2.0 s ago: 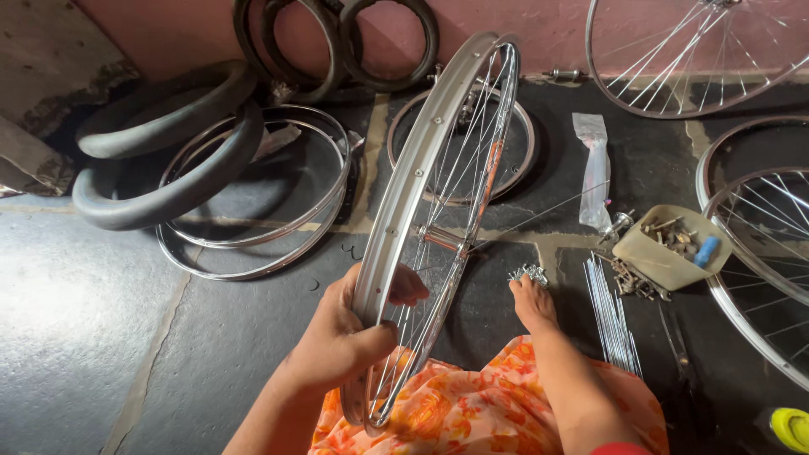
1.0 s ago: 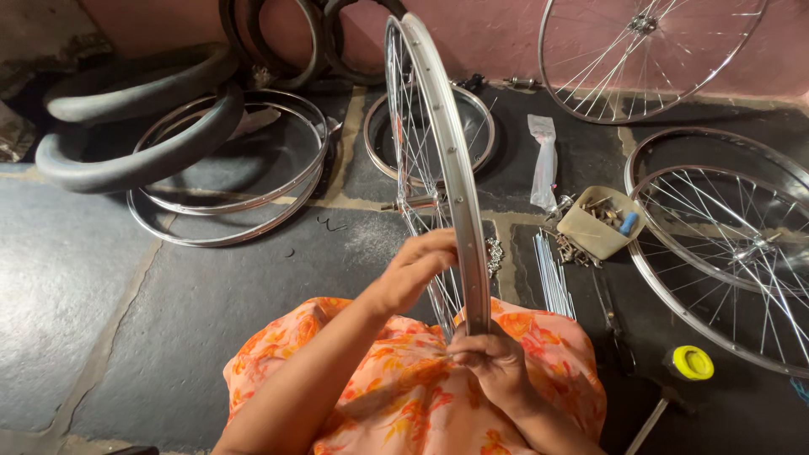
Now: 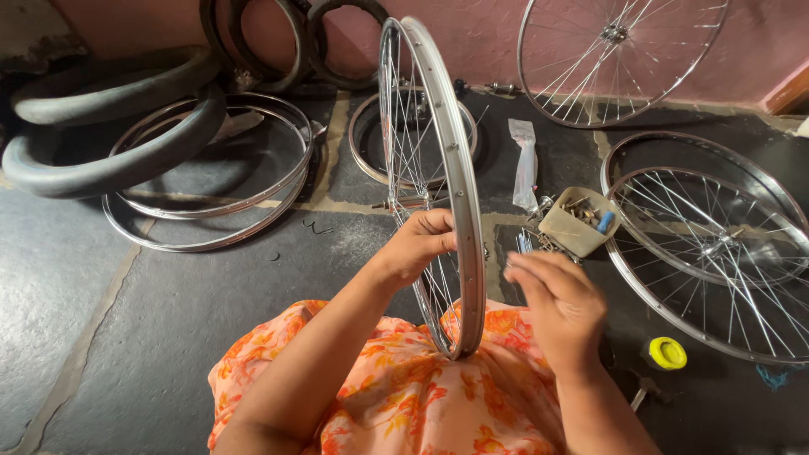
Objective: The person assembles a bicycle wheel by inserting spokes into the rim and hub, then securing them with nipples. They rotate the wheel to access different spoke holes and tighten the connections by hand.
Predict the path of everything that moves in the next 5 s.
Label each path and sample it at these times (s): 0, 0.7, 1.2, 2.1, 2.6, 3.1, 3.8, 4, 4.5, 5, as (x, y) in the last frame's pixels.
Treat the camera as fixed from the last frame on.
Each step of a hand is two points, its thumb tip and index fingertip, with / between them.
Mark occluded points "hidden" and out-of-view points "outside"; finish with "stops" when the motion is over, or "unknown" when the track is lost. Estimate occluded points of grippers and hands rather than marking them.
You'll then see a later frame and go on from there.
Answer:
silver spoked bicycle wheel: (432, 190) (430, 189) (429, 189) (423, 189) (418, 191) (419, 193) (421, 195) (420, 194) stops
small metal spoke nipple: (511, 257) (481, 242) (469, 236) (464, 237) hidden hidden hidden hidden hidden hidden
left hand: (461, 239)/(465, 239) (464, 235)/(466, 234) (464, 236)/(468, 233) (458, 236)/(462, 236) (451, 245)/(462, 238) (449, 245)/(467, 237) (451, 244)/(467, 240) (447, 244)/(462, 236) (446, 247)/(460, 237) (439, 249)/(450, 229)
right hand: (517, 271)/(516, 257) (493, 245)/(491, 235) (472, 246)/(469, 234) (466, 244)/(466, 236) (464, 261)/(453, 241) (479, 303)/(511, 269) (463, 337)/(485, 300) (461, 338)/(483, 300) (451, 340)/(481, 300) (444, 339)/(482, 300)

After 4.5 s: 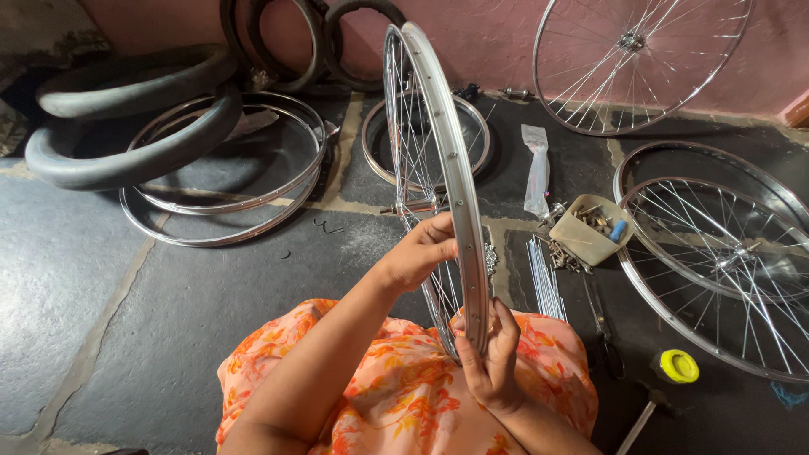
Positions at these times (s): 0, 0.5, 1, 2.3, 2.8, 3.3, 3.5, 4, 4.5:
silver spoked bicycle wheel: (436, 195) (432, 194) (431, 195) (432, 194) (436, 194) (439, 193) (433, 196) (410, 175) (388, 162)
left hand: (461, 246)/(476, 238) (455, 249)/(466, 229) (461, 290)/(467, 278) (472, 313)/(485, 308) (429, 232)/(430, 211) (461, 203)/(464, 201) (450, 200)/(460, 200) (448, 234)/(398, 175) (302, 198)/(320, 129)
right hand: (463, 340)/(495, 301) (456, 338)/(496, 300) (457, 338)/(493, 302) (478, 323)/(490, 305) (478, 320)/(489, 306) (478, 318)/(486, 306) (472, 320)/(481, 305) (420, 312)/(428, 297) (451, 230)/(451, 216)

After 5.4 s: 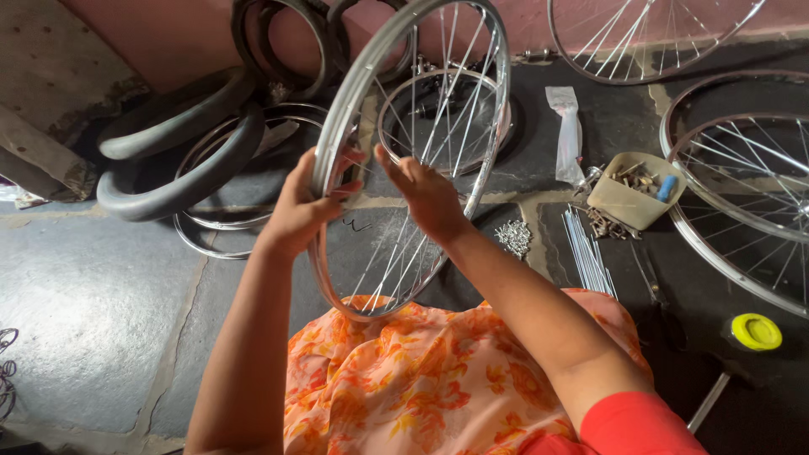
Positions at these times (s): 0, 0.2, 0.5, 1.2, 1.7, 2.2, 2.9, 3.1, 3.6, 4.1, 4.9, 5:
silver spoked bicycle wheel: (410, 159) (422, 163) (426, 169) (432, 174) (404, 169) (405, 158) (410, 161) (439, 178) (447, 179) (453, 177) (441, 183) (436, 185)
left hand: (337, 210)/(346, 146) (352, 217)/(362, 153) (353, 231)/(369, 164) (390, 252)/(364, 194) (360, 211)/(366, 194) (355, 220)/(351, 196) (406, 175)/(407, 160) (466, 190)/(457, 164) (462, 257)/(488, 246) (482, 250)/(491, 251) (483, 247)/(485, 244) (481, 246)/(485, 243)
right hand: (408, 178)/(381, 149) (413, 169)/(401, 153) (434, 161)/(443, 159) (419, 176)/(419, 168) (505, 185)/(503, 177) (500, 248)/(499, 255) (500, 256)/(495, 255) (474, 313)/(470, 305) (473, 348)/(467, 343) (476, 355)/(470, 348) (515, 261)/(513, 247) (505, 256)/(501, 246)

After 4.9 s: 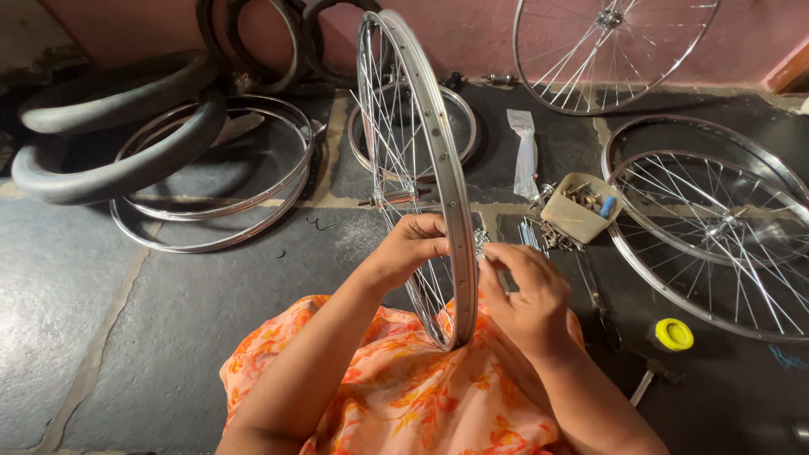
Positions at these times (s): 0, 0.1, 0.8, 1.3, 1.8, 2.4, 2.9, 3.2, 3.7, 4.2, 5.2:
small metal spoke nipple: (480, 255) (468, 249) (458, 238) hidden hidden hidden hidden hidden hidden hidden hidden
right hand: (487, 258)/(487, 244) (479, 253)/(476, 242) (464, 252)/(459, 240) (460, 265)/(452, 240) (469, 287)/(505, 251) (469, 292)/(483, 250) (418, 192)/(421, 184) (410, 187)/(415, 179) (410, 183)/(416, 175) (409, 179)/(414, 174) (418, 182)/(422, 182)

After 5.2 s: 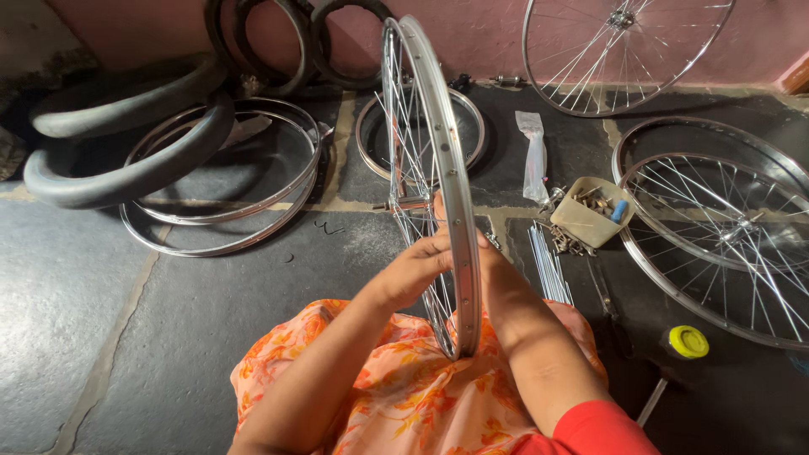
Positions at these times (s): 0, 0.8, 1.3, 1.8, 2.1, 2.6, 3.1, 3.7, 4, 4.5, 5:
silver spoked bicycle wheel: (431, 191) (436, 189) (436, 189) (428, 184) (381, 169) (387, 170) (402, 165) (405, 169) (404, 174) (407, 168) (393, 178)
left hand: (458, 261)/(478, 249) (468, 258)/(481, 257) (467, 256)/(482, 254) (478, 276)/(462, 221) (331, 254)/(345, 209) (299, 244)/(319, 197) (329, 245)/(343, 189) (335, 262)/(350, 213) (334, 273)/(349, 227) (354, 302)/(357, 262) (383, 202)/(395, 174)
right hand: (428, 186)/(432, 187) (435, 184)/(436, 188) (432, 188)/(434, 181) (433, 200)/(441, 181) (452, 215)/(450, 198) (441, 167)/(448, 160) (405, 190)/(397, 167) (408, 176)/(411, 171) (405, 174)/(401, 168) (404, 176)/(399, 175) (401, 196)/(391, 184)

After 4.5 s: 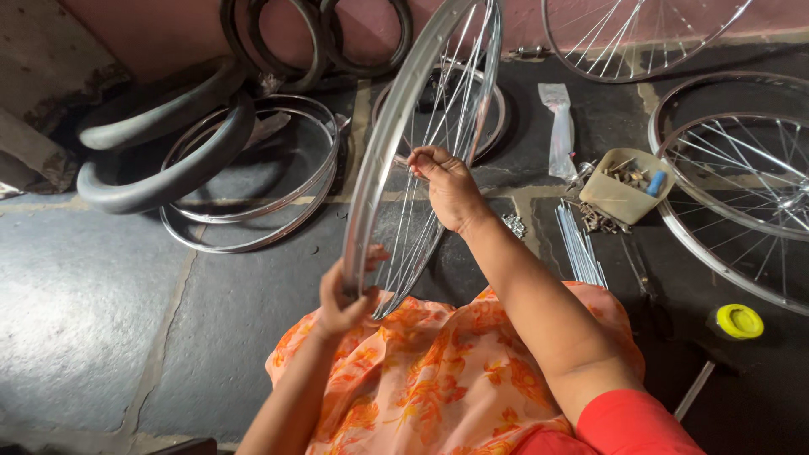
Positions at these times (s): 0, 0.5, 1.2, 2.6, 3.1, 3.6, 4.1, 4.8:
silver spoked bicycle wheel: (421, 152) (406, 163) (391, 158) (420, 177) (456, 167) (444, 172) stops
left hand: (374, 290)/(376, 250) (394, 188)/(406, 159) (357, 241)/(372, 205) (474, 221)/(487, 219) (488, 206)/(497, 215) (484, 211)/(488, 210) (491, 206)/(496, 201) (491, 204)/(497, 198)
right hand: (419, 160)/(413, 160) (417, 181)/(406, 170) (497, 246)/(501, 250) (487, 313)/(485, 307) (493, 308)/(491, 306) (536, 266)/(538, 262) (502, 205)/(501, 197) (504, 205)/(503, 197)

